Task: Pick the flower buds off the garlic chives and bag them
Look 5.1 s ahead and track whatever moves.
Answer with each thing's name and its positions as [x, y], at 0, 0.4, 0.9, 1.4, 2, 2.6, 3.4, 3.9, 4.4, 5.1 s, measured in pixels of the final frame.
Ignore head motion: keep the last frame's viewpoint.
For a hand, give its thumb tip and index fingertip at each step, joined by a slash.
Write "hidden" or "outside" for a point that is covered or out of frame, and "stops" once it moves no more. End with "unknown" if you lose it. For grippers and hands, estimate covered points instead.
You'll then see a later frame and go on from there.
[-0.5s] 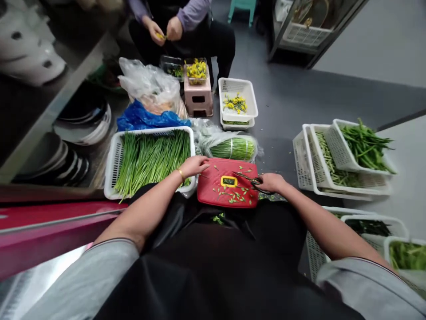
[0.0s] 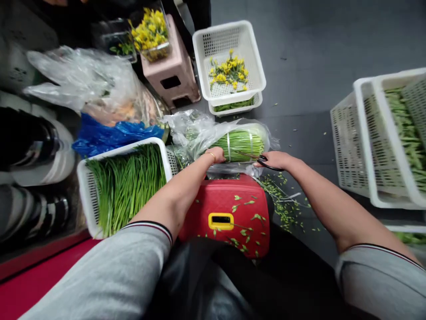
black scissors: [261, 162] [249, 155] [246, 156] [249, 171] [282, 162] [276, 155] [289, 149] hidden hidden hidden
single garlic chive stalk: hidden hidden hidden hidden hidden [220, 169] [203, 171] [122, 98] hidden outside
left hand: [226, 157]/[224, 157] [211, 153]/[212, 139] [205, 156]/[211, 141] [203, 154]/[210, 140] [227, 143]/[233, 139] [217, 166]/[217, 169] [204, 174]/[201, 174] [118, 95]/[127, 109] unknown
right hand: [253, 164]/[261, 160] [241, 158]/[252, 156] [239, 159]/[249, 157] [239, 177]/[249, 178] [273, 165]/[284, 169] [269, 158]/[281, 159] [281, 158]/[287, 165] unknown

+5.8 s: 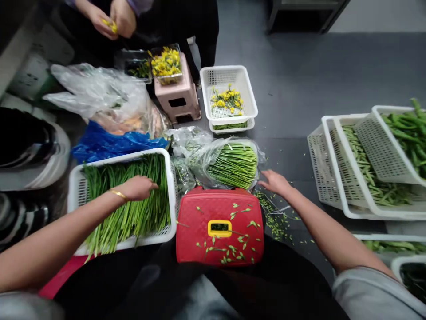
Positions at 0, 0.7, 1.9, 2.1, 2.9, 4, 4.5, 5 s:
large bunch of budding garlic chives: hidden hidden [229, 148] [239, 143] [290, 104] [187, 221] hidden hidden
left hand: [152, 191]/[157, 191] [201, 166]/[203, 167] [234, 170]/[235, 158] [227, 172]/[230, 159] [252, 176]/[259, 149] [207, 259]/[201, 244] outside outside
right hand: [257, 183]/[259, 175] [239, 163]/[238, 150] [239, 154]/[237, 153] [247, 144]/[253, 143] [296, 186]/[297, 173] [176, 255]/[179, 228] [188, 248]/[184, 224] [257, 264]/[255, 246]

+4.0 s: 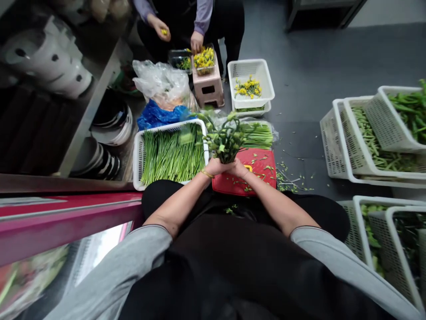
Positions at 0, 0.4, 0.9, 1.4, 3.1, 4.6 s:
large bunch of budding garlic chives: [225, 147] [131, 87] [162, 108] [138, 100] [227, 157] [231, 196]
left hand: [239, 163]/[235, 158] [187, 137]/[180, 136] [204, 164]/[200, 161] [200, 169]/[194, 164] unknown
right hand: [216, 170]/[216, 160] [219, 180]/[216, 166] [269, 191]/[268, 183] [221, 170]/[222, 158] [213, 167]/[225, 164] [400, 177]/[363, 156]

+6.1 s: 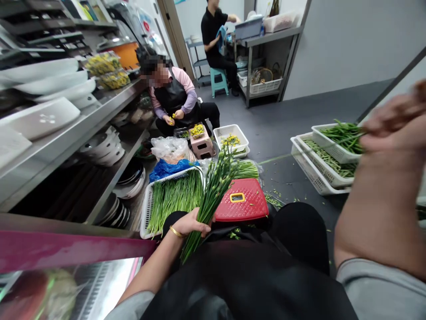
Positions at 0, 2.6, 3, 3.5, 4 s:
large bunch of budding garlic chives: [210, 200] [199, 196] [197, 201] [199, 199] [192, 190]
small bunch of budding garlic chives: [326, 146] [324, 107] [255, 154] [231, 159] [266, 146]
left hand: [210, 231]/[212, 224] [205, 222]/[203, 217] [201, 227]/[201, 222] [202, 227]/[202, 222] [200, 211]/[199, 208]
right hand: [422, 72]/[374, 106] [303, 97]/[302, 117] [261, 117]/[268, 133] [215, 125]/[223, 132] [269, 116]/[276, 128]

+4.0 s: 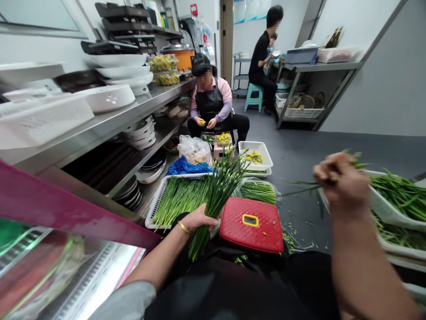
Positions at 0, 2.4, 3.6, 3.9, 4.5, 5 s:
large bunch of budding garlic chives: [216, 200] [218, 196] [220, 209] [222, 215] [240, 221] [236, 217]
small bunch of budding garlic chives: [321, 184] [340, 208] [351, 191] [300, 195] hidden hidden
left hand: [220, 226]/[217, 221] [220, 216]/[216, 210] [220, 239]/[217, 231] [217, 246]/[215, 239] [206, 259]/[216, 247] [202, 254]/[215, 243]
right hand: [337, 154]/[339, 169] [326, 180]/[318, 187] [395, 149]/[371, 167] [304, 160]/[298, 166] unknown

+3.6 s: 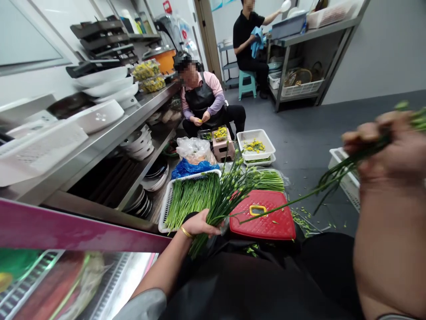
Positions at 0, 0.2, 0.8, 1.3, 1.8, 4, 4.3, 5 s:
large bunch of budding garlic chives: [220, 206] [223, 211] [244, 214] [238, 211] [236, 217] [222, 205] [221, 205] [225, 211]
small bunch of budding garlic chives: [349, 165] [294, 179] hidden hidden hidden hidden hidden [264, 183]
left hand: [222, 236]/[220, 228] [220, 244]/[220, 236] [214, 257]/[224, 243] [209, 252]/[222, 239] [211, 253]/[221, 240] [218, 238]/[219, 231] [218, 236]/[218, 232] [219, 244]/[221, 237]
right hand: [390, 108]/[368, 134] [291, 141]/[288, 149] unknown

